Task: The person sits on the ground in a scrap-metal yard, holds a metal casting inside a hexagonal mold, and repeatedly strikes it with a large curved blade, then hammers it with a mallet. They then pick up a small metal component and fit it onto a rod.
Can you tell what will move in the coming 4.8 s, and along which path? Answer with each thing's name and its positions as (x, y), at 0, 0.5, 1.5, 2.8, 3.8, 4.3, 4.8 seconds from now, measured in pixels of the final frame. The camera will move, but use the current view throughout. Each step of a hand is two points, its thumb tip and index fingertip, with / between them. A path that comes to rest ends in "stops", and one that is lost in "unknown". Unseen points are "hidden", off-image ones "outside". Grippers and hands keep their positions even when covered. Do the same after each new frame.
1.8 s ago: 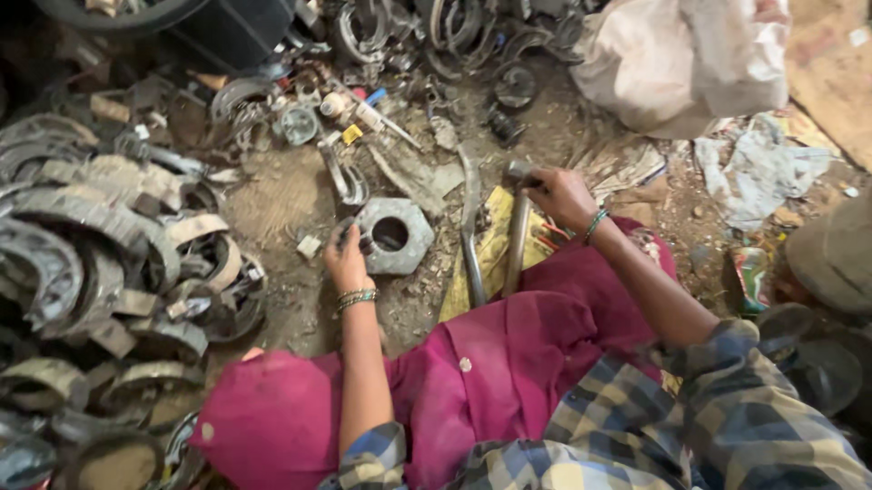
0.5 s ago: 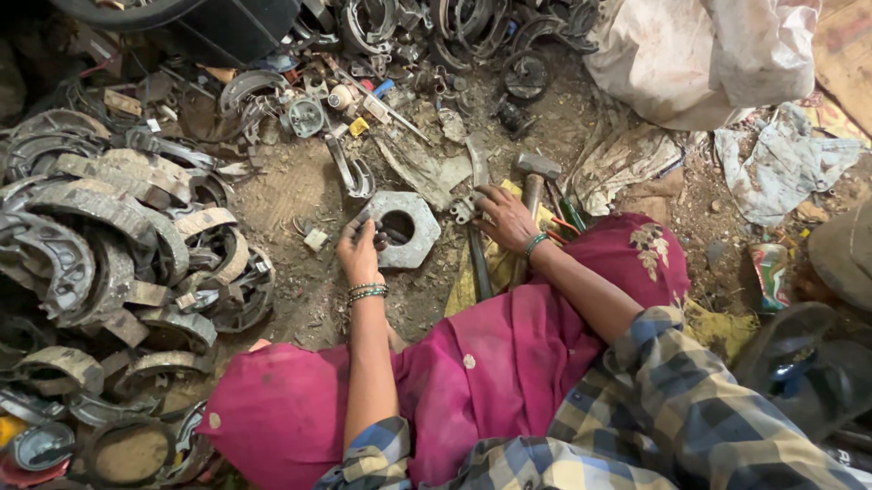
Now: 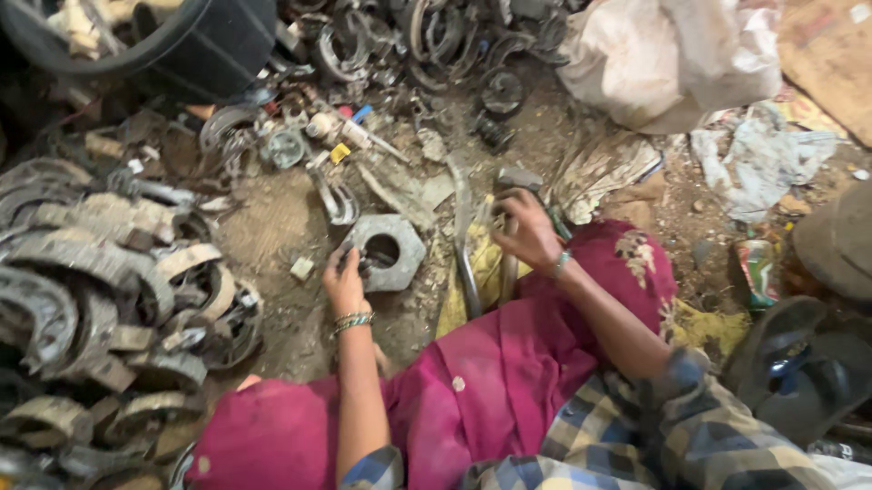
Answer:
small dark metal piece: (345, 250) (348, 252) (378, 257) (382, 254) (388, 257) stops
light grey brake shoe: hidden hidden (372, 72) (380, 65) (321, 107) stops
left hand: (353, 242)/(349, 235) (357, 243)/(354, 234) (386, 258)/(383, 250) (391, 256)/(389, 249) (396, 256)/(392, 251) stops

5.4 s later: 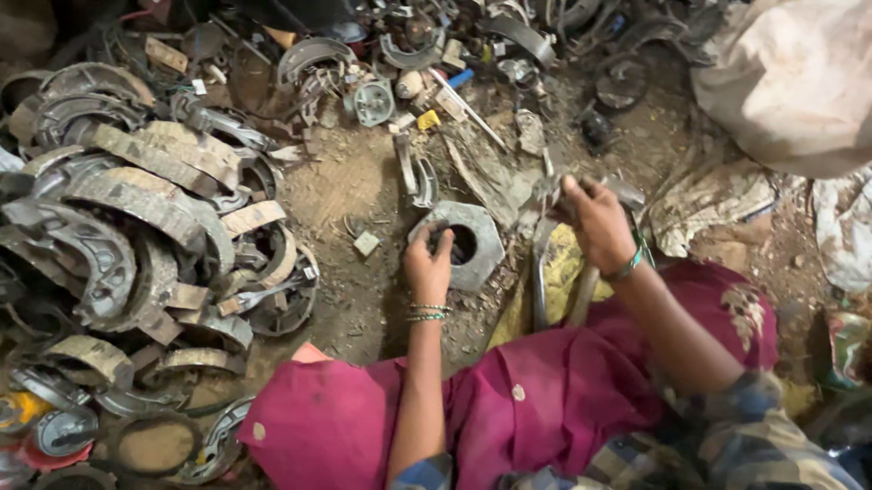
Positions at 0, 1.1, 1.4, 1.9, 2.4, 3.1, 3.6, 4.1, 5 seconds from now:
small dark metal piece: (436, 234) (479, 285) (473, 282) (476, 287) (430, 270) (423, 254) (441, 257) (475, 273) (487, 294)
grey metal clamp bracket with round socket: (552, 201) (514, 261) (502, 248) (502, 250) (546, 232) (596, 242) (514, 246) (515, 253) (512, 272)
left hand: (449, 230)/(441, 222) (497, 293)/(497, 277) (486, 282)/(496, 274) (495, 285)/(491, 267) (445, 265)/(439, 255) (438, 246)/(434, 238) (456, 252)/(452, 244) (500, 276)/(484, 247) (514, 300)/(505, 261)
right hand: (570, 181)/(561, 186) (551, 245)/(535, 242) (541, 246)/(522, 247) (497, 278)/(489, 278) (545, 255)/(542, 256) (558, 265)/(557, 252) (528, 253)/(524, 280) (542, 259)/(539, 288) (516, 272)/(495, 253)

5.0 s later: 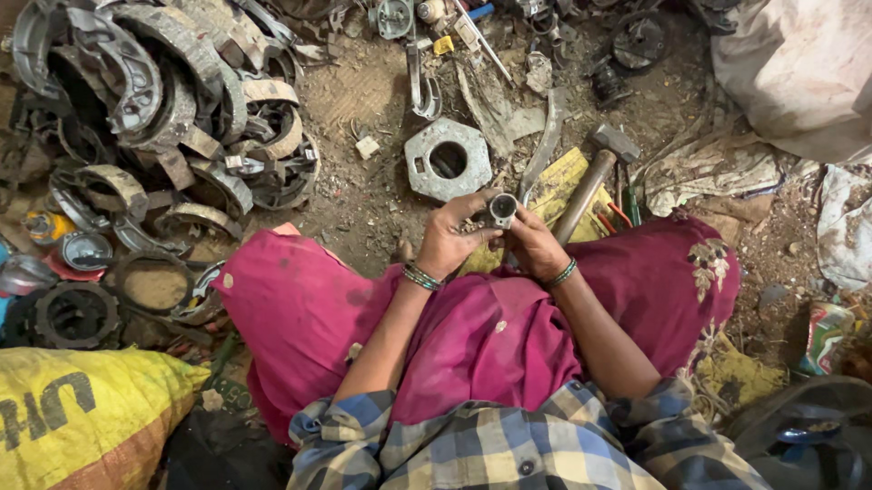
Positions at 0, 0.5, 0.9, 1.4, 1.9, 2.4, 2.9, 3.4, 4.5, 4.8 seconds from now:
small dark metal piece: (473, 222) (464, 215) (457, 210) (449, 204) (444, 199) (429, 195) (420, 194) (425, 198) (453, 200) (455, 205)
grey metal clamp bracket with round socket: (503, 211) (503, 209) (507, 215) (479, 195) (479, 194) (481, 190) (484, 192) (483, 191) hidden hidden
left hand: (498, 234)/(495, 192) (499, 234)/(496, 190) (497, 236)/(500, 197) (476, 204)/(465, 173) (463, 196)/(467, 178) (442, 190)/(442, 177) (433, 187)/(433, 178) (441, 190)/(442, 185) (463, 199)/(468, 191) (467, 202)/(472, 194)
right hand: (508, 215)/(492, 197) (505, 215)/(486, 204) (502, 214)/(484, 202) (496, 211)/(477, 213) (503, 208)/(482, 222) (488, 215)/(489, 228) (491, 219)/(507, 220) (489, 217)/(505, 219) (534, 26)/outside (537, 12)/outside

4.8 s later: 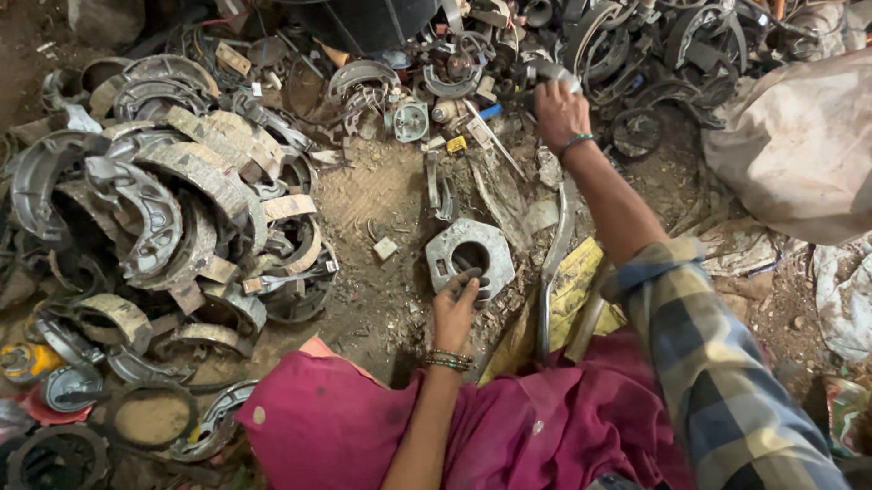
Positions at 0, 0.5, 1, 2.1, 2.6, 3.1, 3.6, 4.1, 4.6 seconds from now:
curved dark lever rod with clamp: hidden (581, 164) (538, 293) (529, 303) (521, 313) (520, 318) (527, 341) (504, 385) (496, 356)
dark grey brake shoe: (552, 72) (526, 118) (526, 118) (526, 118) (526, 118) (526, 118) (526, 118) (526, 118) hidden
left hand: (474, 281)/(478, 271) (470, 272)/(471, 262) (493, 302)/(481, 272) (486, 321)/(477, 303) (487, 339)/(475, 316) (497, 345)/(464, 332) (438, 299)/(446, 283) (407, 327)/(448, 335) (415, 365)/(447, 365)
right hand: (537, 104)/(536, 85) (601, 182)/(601, 191) (575, 296)/(559, 291) (562, 287)/(546, 298) (561, 274)/(532, 296) (563, 290)/(543, 305) (625, 323)/(574, 313) (605, 299)/(550, 303) (559, 284)/(513, 292)

